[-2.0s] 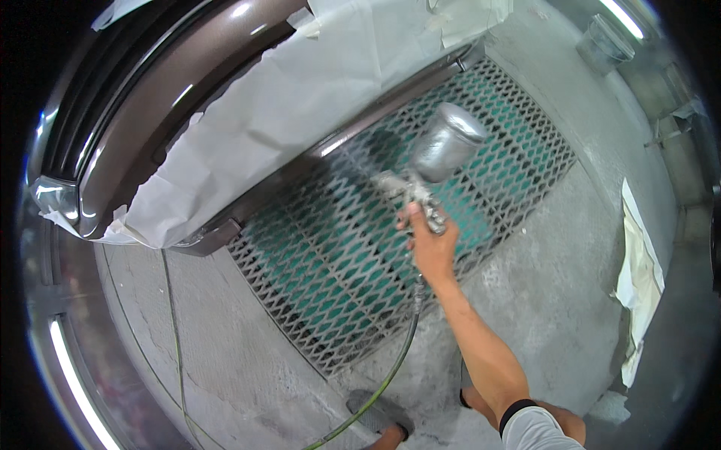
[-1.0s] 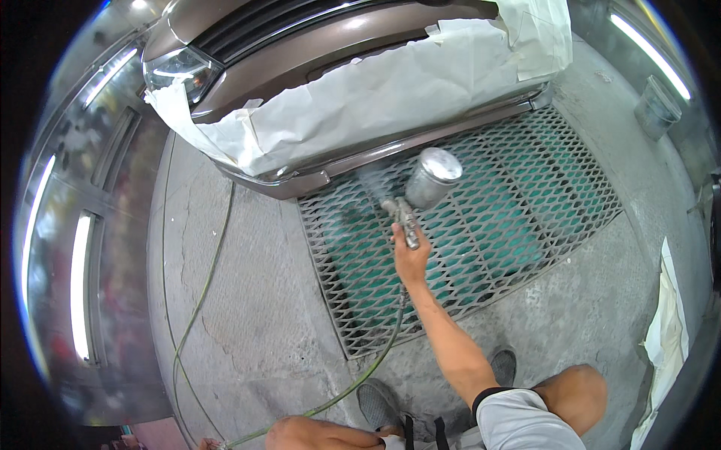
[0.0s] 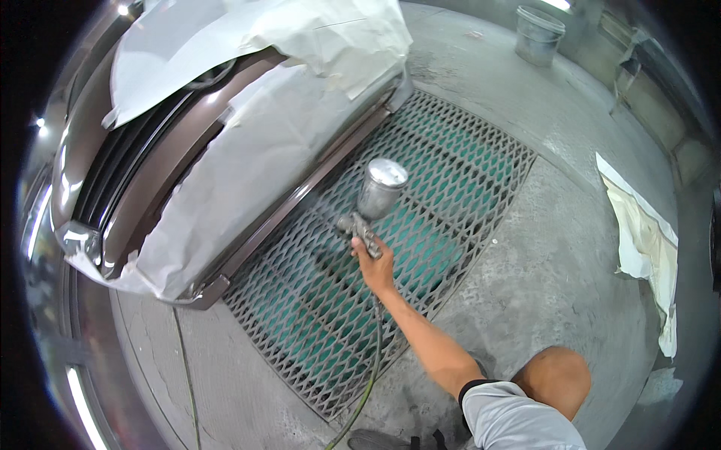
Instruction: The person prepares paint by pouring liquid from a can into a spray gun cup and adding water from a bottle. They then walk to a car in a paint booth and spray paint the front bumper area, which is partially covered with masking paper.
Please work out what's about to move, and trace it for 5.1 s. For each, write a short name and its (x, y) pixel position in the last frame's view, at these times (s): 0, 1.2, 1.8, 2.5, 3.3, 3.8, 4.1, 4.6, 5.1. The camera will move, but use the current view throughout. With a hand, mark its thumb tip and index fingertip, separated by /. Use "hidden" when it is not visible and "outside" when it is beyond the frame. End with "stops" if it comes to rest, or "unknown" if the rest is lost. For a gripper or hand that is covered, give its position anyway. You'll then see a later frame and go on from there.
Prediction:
silver spray gun with cup: (372, 209) (454, 91) (440, 135) (311, 270) (644, 107) hidden hidden hidden hidden
green air hose: (364, 398) (403, 338) (372, 391) (186, 399) outside hidden hidden hidden hidden
left hand: outside (297, 431)/(284, 423) outside outside outside unknown
right hand: (358, 239)/(357, 237) (438, 104)/(440, 112) (425, 153)/(424, 163) (320, 306)/(321, 304) (636, 124)/(625, 130) unknown

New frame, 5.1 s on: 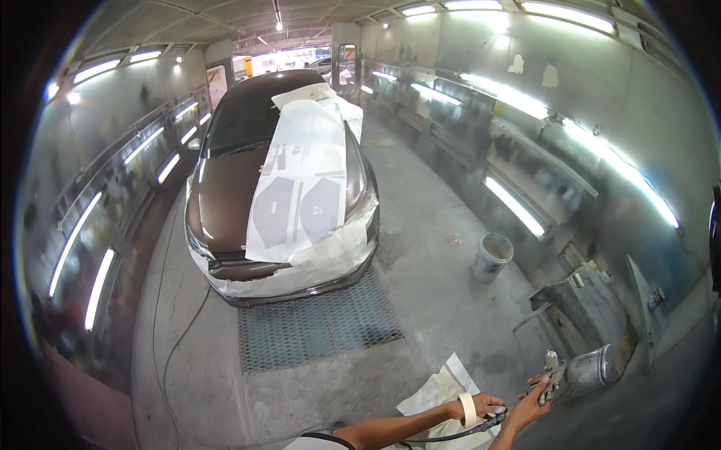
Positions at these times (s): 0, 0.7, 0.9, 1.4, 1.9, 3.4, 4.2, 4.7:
silver spray gun with cup: (571, 375) (572, 300) (559, 260) (543, 224) (525, 180) (484, 163) (498, 153) (512, 141)
green air hose: (167, 377) (481, 355) (467, 322) (470, 285) (496, 239) (467, 237) (460, 268) (471, 277)
left hand: (504, 409)/(508, 412) (540, 317)/(545, 307) (542, 277)/(550, 271) (533, 235)/(536, 234) (511, 191)/(510, 185) (476, 203)/(478, 206) (449, 285)/(441, 288) (419, 332)/(413, 333)
right hand: (547, 376)/(542, 377) (551, 307)/(550, 308) (536, 276)/(539, 272) (525, 238)/(525, 243) (518, 187)/(516, 191) (476, 170)/(475, 174) (490, 157)/(489, 160) (504, 144)/(504, 149)

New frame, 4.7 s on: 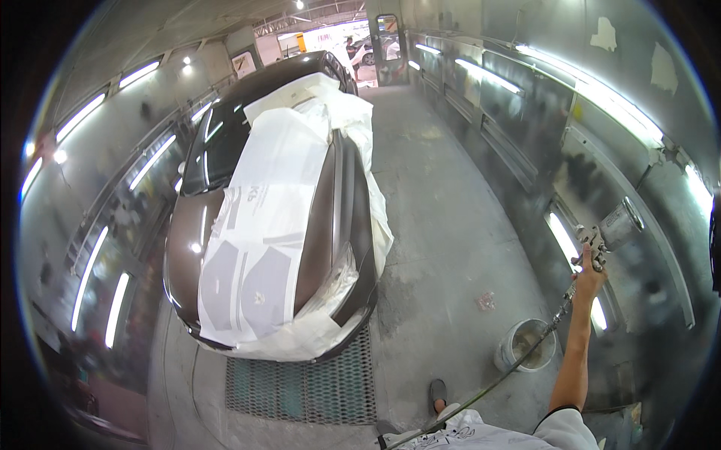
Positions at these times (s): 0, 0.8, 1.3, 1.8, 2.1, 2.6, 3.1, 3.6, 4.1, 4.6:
silver spray gun with cup: (605, 236) (573, 258) (537, 266) (407, 331) (362, 366) (390, 341) (342, 368) (345, 359) (371, 338) (391, 317)
green air hose: (467, 403) (500, 379) (424, 407) outside outside (407, 449) outside outside (413, 444) (420, 427)
left hand: outside (363, 415)/(361, 410) outside outside outside outside outside outside outside outside
right hand: (587, 243)/(583, 250) (562, 268)/(557, 275) (523, 278)/(521, 284) (401, 346)/(402, 347) (361, 380)/(363, 373) (384, 348)/(386, 349) (339, 380)/(342, 379) (342, 370)/(343, 370) (367, 349)/(368, 350) (386, 328)/(388, 327)

